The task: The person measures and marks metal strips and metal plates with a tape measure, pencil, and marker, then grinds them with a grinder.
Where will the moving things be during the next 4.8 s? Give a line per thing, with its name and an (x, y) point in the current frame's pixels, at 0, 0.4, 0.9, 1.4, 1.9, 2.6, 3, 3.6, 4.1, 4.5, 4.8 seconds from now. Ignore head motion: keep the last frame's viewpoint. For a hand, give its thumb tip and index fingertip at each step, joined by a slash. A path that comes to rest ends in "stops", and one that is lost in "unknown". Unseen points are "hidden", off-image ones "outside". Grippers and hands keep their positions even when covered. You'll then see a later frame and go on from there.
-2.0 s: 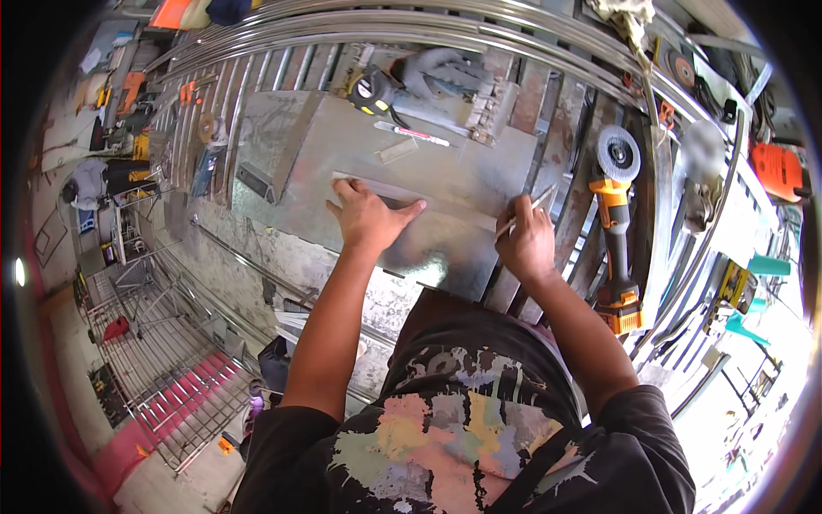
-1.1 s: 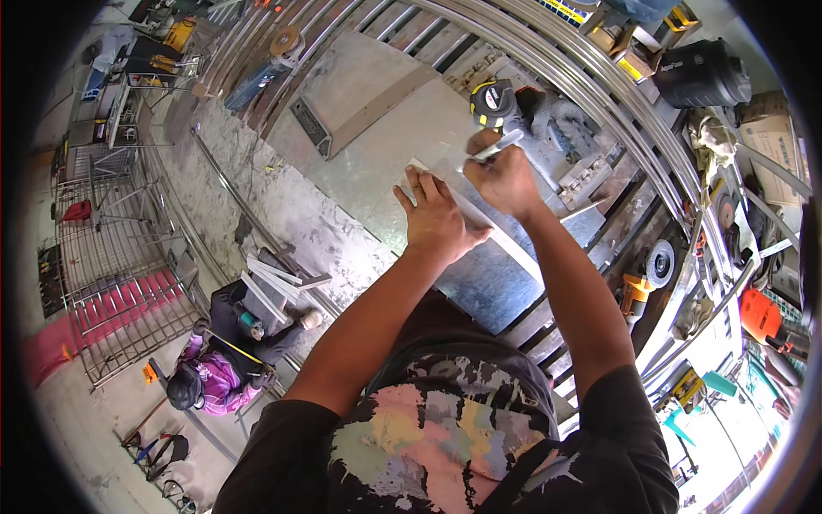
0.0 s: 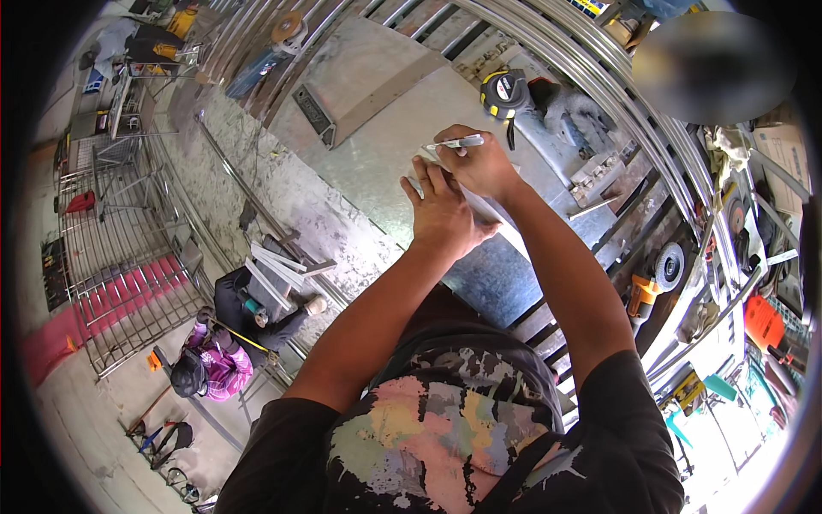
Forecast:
white marker pen: (455, 143) (463, 150) (450, 147) (447, 156) (486, 188) (538, 240) (564, 268) (571, 243) (471, 165) stops
left hand: (494, 222)/(446, 157) (492, 223)/(440, 160) (490, 225)/(438, 162) (489, 225)/(444, 160) (485, 225)/(433, 165) (484, 221)/(425, 164) (483, 222)/(423, 163) (483, 222)/(422, 162) (488, 228)/(436, 165) stops
right hand: (440, 150)/(439, 143) (449, 158)/(447, 152) (439, 153)/(433, 147) (448, 165)/(439, 154) (484, 197)/(474, 184) (535, 245)/(527, 234) (557, 271)/(550, 261) (557, 245)/(552, 232) (459, 173)/(456, 162) stops

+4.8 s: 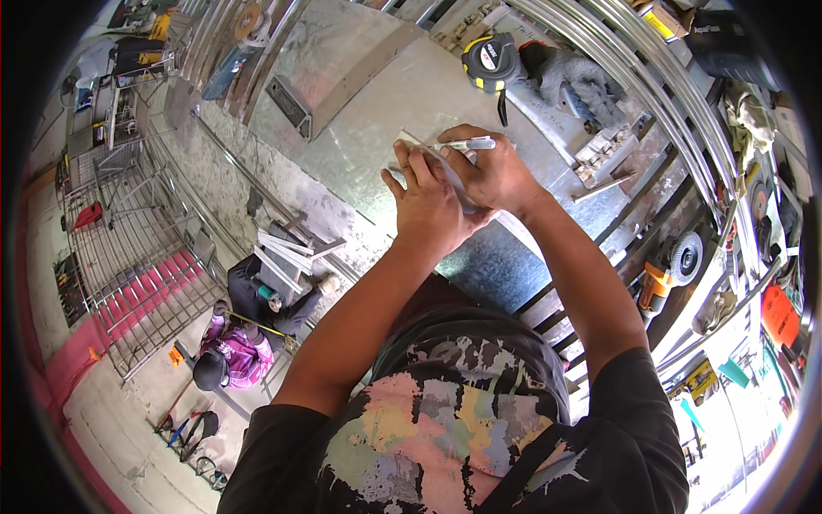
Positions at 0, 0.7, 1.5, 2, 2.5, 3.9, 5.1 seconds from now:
white marker pen: (465, 144) (443, 126) (429, 119) (426, 119) (448, 127) (517, 246) (497, 392)
long flat metal strip: (474, 200) (474, 200) (474, 200) (474, 200) (474, 200) (486, 212) (496, 217)
left hand: (489, 212)/(428, 148) (488, 214)/(431, 143) (490, 213)/(434, 139) (490, 214)/(430, 139) (489, 212)/(434, 142) (402, 204)/(410, 192) (480, 207)/(475, 141)
right hand: (450, 152)/(446, 143) (429, 138)/(428, 130) (416, 130)/(415, 123) (414, 131)/(413, 125) (438, 143)/(441, 139) (494, 263)/(504, 247) (469, 386)/(480, 386)

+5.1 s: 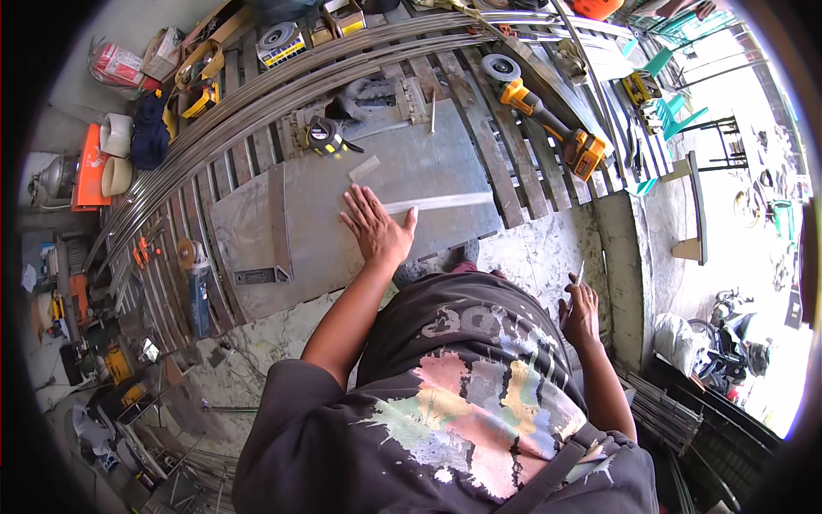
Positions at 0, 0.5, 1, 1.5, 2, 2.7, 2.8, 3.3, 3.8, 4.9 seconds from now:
white marker pen: (579, 276) (584, 275) (488, 279) (522, 263) (481, 322) (454, 328) (415, 274) (320, 198) (313, 204) (313, 204)
long flat metal strip: (426, 203) (402, 149) (391, 155) stops
left hand: (414, 210)/(366, 186) (381, 161)/(324, 159) (473, 292)/(462, 284) (411, 314)/(418, 322) (443, 329)/(434, 318) (453, 334)/(445, 323) (432, 284)/(429, 276) (331, 220)/(310, 202) (374, 246)/(329, 220) (376, 243)/(334, 214)
right hand: (564, 303)/(568, 290) (573, 297)/(572, 284) (513, 288)/(512, 274) (509, 273)/(516, 253) (491, 328)/(491, 310) (481, 328)/(472, 313) (477, 288)/(465, 250) (522, 275)/(528, 244) (477, 219)/(488, 178) (470, 203)/(479, 163)

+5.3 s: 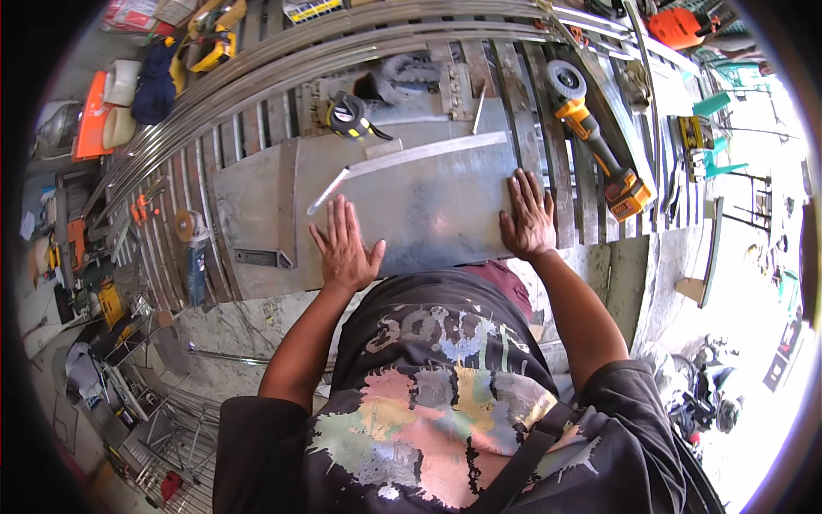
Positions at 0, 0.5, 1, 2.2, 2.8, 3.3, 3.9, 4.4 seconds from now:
left hand: (382, 241)/(347, 201) (380, 234)/(346, 197) (344, 248)/(335, 218) (342, 252)/(342, 232) (355, 244)/(352, 214) unknown

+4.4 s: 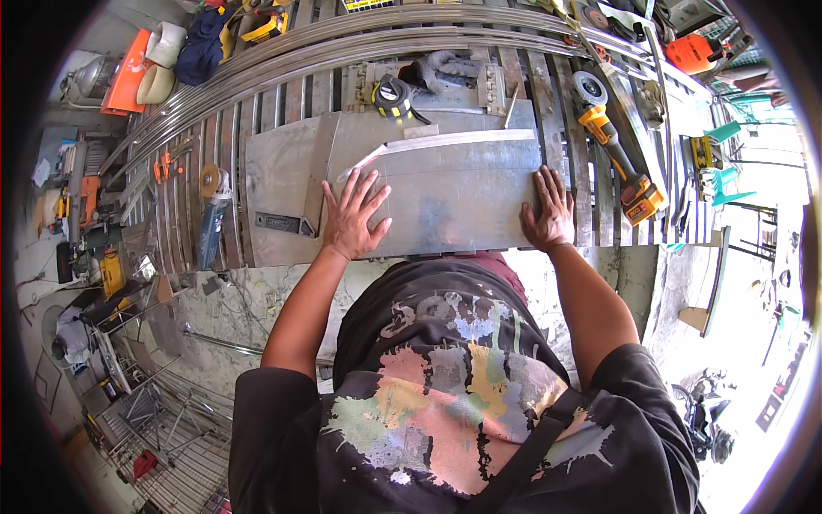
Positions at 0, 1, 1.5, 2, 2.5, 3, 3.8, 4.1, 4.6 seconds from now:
black and yellow tape measure: (392, 98) (392, 98) (392, 98) (392, 98) (392, 98) (392, 98) (392, 98) (392, 98) (372, 94)
left hand: (389, 220)/(388, 186) (386, 233)/(391, 201) (384, 250)/(388, 224) (388, 226)/(392, 200) (385, 224)/(388, 199) (373, 204)/(374, 186) (412, 226)/(418, 212) (391, 207)/(379, 181) (414, 107)/(374, 87)

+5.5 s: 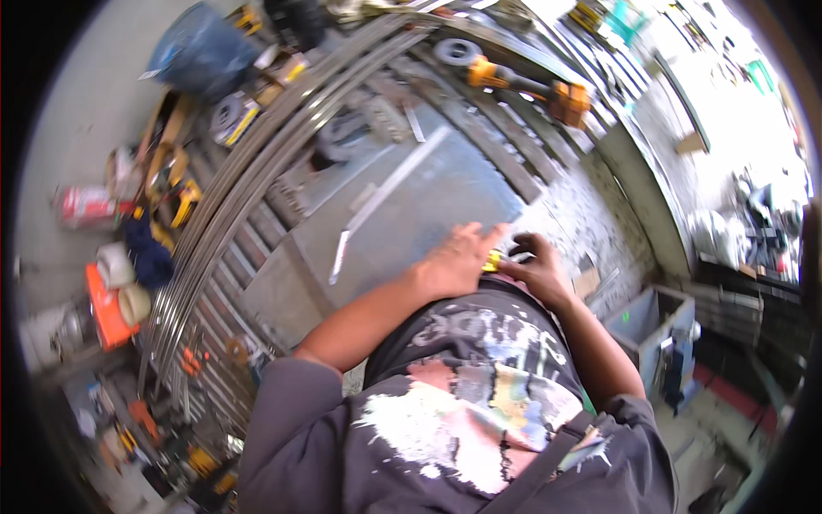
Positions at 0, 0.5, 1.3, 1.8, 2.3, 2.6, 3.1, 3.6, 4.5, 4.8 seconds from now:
black and yellow tape measure: (489, 260) (503, 233) (491, 220) (526, 257) (557, 278) (571, 275) (557, 261) stops
left hand: (480, 264)/(500, 222) (478, 261)/(495, 218) (486, 196)/(481, 191) (512, 256)/(509, 245) (484, 203)/(486, 191) (445, 131)/(445, 125) (456, 182)/(457, 161) (462, 202)/(466, 170) stops
right hand: (500, 265)/(510, 244) (480, 251)/(494, 243) (467, 250)/(493, 191) (512, 282)/(522, 215) (533, 271)/(525, 264) (549, 255)/(545, 263) (539, 245)/(536, 254) stops

